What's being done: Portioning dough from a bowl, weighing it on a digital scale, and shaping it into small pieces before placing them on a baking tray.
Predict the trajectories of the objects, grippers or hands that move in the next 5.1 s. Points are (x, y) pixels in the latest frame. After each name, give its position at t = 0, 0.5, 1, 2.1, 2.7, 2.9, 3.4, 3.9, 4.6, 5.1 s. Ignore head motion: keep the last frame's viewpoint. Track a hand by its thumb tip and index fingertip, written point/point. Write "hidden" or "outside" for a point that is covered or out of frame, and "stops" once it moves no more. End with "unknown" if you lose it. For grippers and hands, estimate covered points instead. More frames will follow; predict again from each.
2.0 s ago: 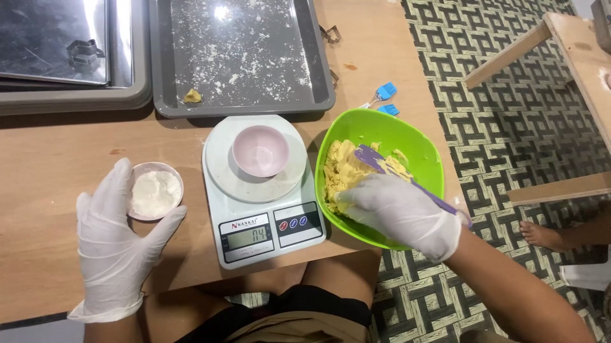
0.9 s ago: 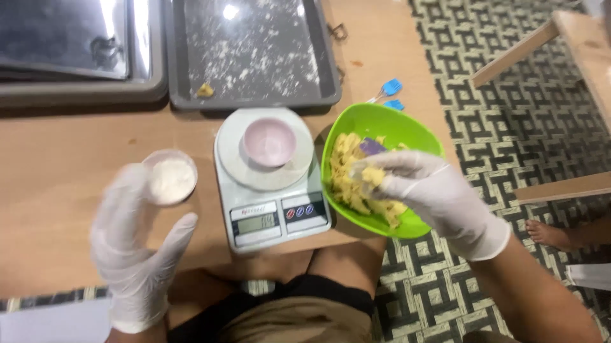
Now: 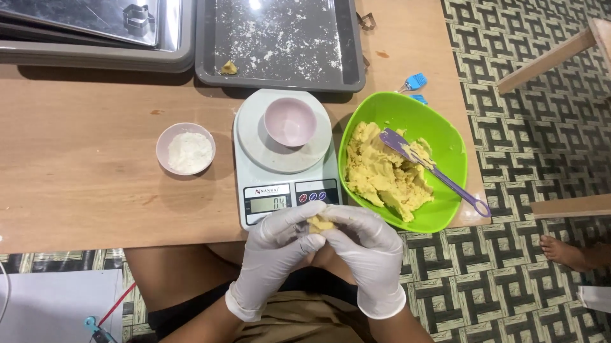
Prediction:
small piece of yellow dough: (320, 224) (313, 223) (315, 229) (305, 228) (312, 232) (310, 232) (309, 230) (312, 232) (306, 231) (312, 233)
left hand: (321, 239)/(320, 205) (310, 231)/(310, 208) (304, 231)/(310, 218) (299, 232)/(303, 217) (304, 236)/(308, 220) (306, 240)/(313, 223) (297, 232)/(299, 223) (304, 240)/(305, 229) (301, 240)/(298, 225) (304, 239)/(301, 229)
right hand: (321, 232)/(330, 214) (355, 217)/(340, 204) (331, 228)/(329, 216) (346, 226)/(339, 203) (311, 237)/(316, 212) (312, 237)/(317, 217) (326, 231)/(328, 208) (310, 236)/(315, 225) (310, 239)/(315, 226) (309, 239)/(316, 216)

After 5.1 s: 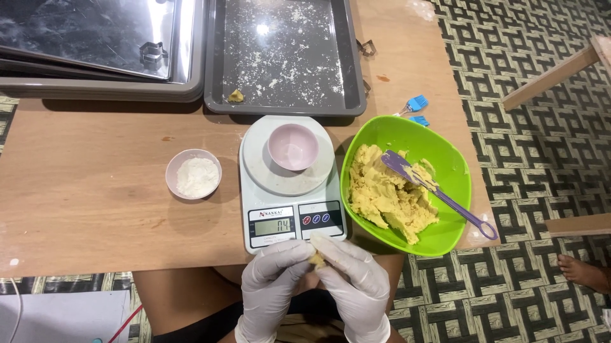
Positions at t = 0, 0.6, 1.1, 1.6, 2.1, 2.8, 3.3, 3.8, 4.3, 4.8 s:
small piece of yellow dough: (318, 260) (322, 260) (339, 259) (355, 257) (502, 254) (546, 258) (544, 254) (539, 251) (532, 194) (474, 190)
left hand: (310, 265)/(307, 255) (316, 278)/(308, 256) (324, 279)/(314, 268) (318, 289)/(307, 262) outside outside outside unknown
right hand: (315, 266)/(322, 243) (321, 263)/(323, 253) (317, 265)/(316, 252) (351, 256)/(355, 239) (511, 245)/(502, 235) (558, 241)/(549, 236) (545, 241)/(550, 237) (548, 243)/(544, 235) (541, 194)/(533, 175) (478, 183)/(462, 166)

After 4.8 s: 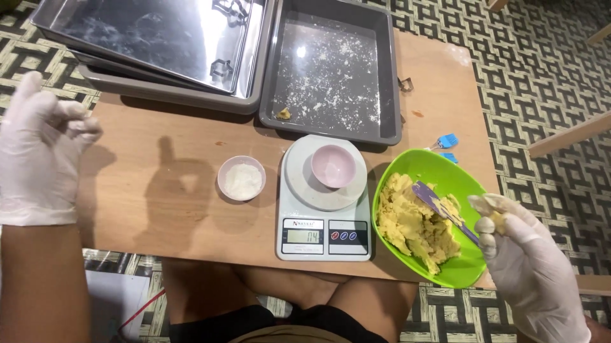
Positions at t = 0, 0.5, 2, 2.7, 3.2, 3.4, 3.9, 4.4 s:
small piece of yellow dough: (498, 222) (488, 226) (485, 218) (485, 193) (466, 169) (456, 167) (394, 162) (339, 158)
left hand: (62, 99)/(45, 92) (139, 174)/(113, 135) (188, 205)/(184, 172) (198, 210)/(193, 177) (196, 211)/(192, 177) (195, 210)/(191, 176) (196, 212)/(189, 178) (197, 215)/(190, 182)
right hand: (504, 216)/(489, 199) (494, 224)/(479, 205) (472, 230)/(471, 200) (489, 191)/(471, 174) (459, 155)/(439, 146) (459, 152)/(432, 141) (423, 165)/(407, 161) (336, 165)/(326, 161)

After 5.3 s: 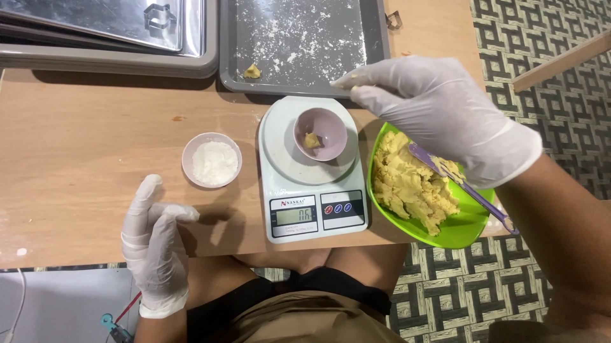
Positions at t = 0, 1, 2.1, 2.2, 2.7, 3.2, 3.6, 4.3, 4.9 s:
small piece of yellow dough: (311, 141) (311, 141) (317, 139) (316, 139) (316, 129) (359, 100) (339, 116) (316, 140) (316, 140)
right hand: (358, 94)/(338, 88) (321, 120)/(316, 112) (321, 143)/(326, 140) (319, 144)/(323, 141) (323, 138)/(317, 143) (361, 103)/(356, 96) (340, 122)/(332, 114) (319, 127)/(322, 122) (337, 120)/(337, 118)

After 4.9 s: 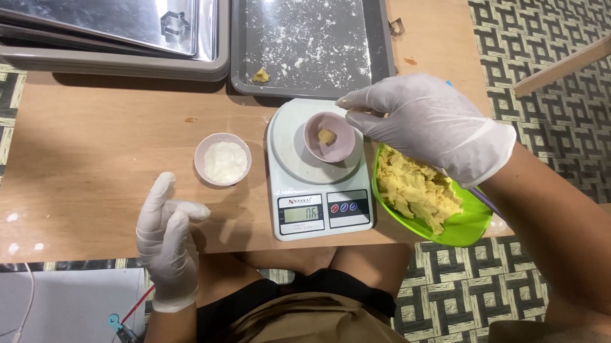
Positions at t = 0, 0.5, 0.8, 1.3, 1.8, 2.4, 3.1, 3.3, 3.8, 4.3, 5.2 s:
small piece of yellow dough: (326, 137) (326, 137) (326, 137) (326, 137) (324, 139) (323, 141) (411, 145) (511, 191) (358, 228) (387, 220) (434, 166)
right hand: (344, 118)/(343, 117) (339, 119)/(341, 116) (333, 121)/(334, 116) (334, 136)/(335, 144) (332, 133)/(338, 137) (328, 142)/(329, 144) (413, 145)/(393, 127) (508, 187)/(498, 173) (360, 240)/(348, 213) (391, 227)/(372, 199) (450, 159)/(425, 147)

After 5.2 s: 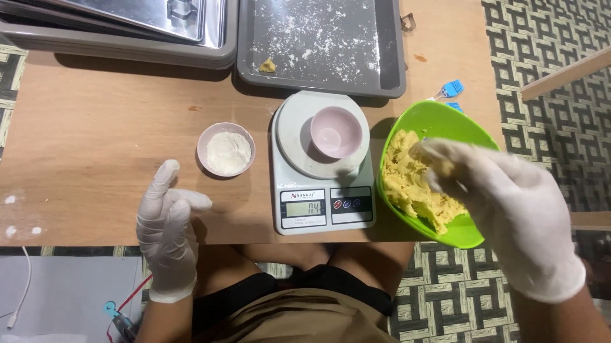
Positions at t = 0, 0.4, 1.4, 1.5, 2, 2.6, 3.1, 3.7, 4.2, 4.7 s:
small piece of yellow dough: (443, 167) (407, 156) (325, 132) (325, 132) (326, 134) (327, 136) (336, 128) (398, 207) (405, 247) (405, 239)
left hand: (181, 205)/(171, 165) (181, 206)/(172, 166) (181, 206)/(172, 164) (180, 206)/(171, 165) (180, 207)/(170, 168) (179, 208)/(167, 168) (178, 207)/(167, 167) (378, 246)/(378, 183) (409, 252)/(417, 241) (407, 243)/(413, 219)
right hand: (459, 160)/(434, 148) (341, 133)/(333, 125) (397, 87)/(381, 97) (396, 85)/(379, 91) (324, 139)/(332, 136) (323, 140)/(325, 140) (337, 146)/(322, 143) (390, 215)/(393, 191) (409, 257)/(417, 246) (415, 251)/(426, 236)

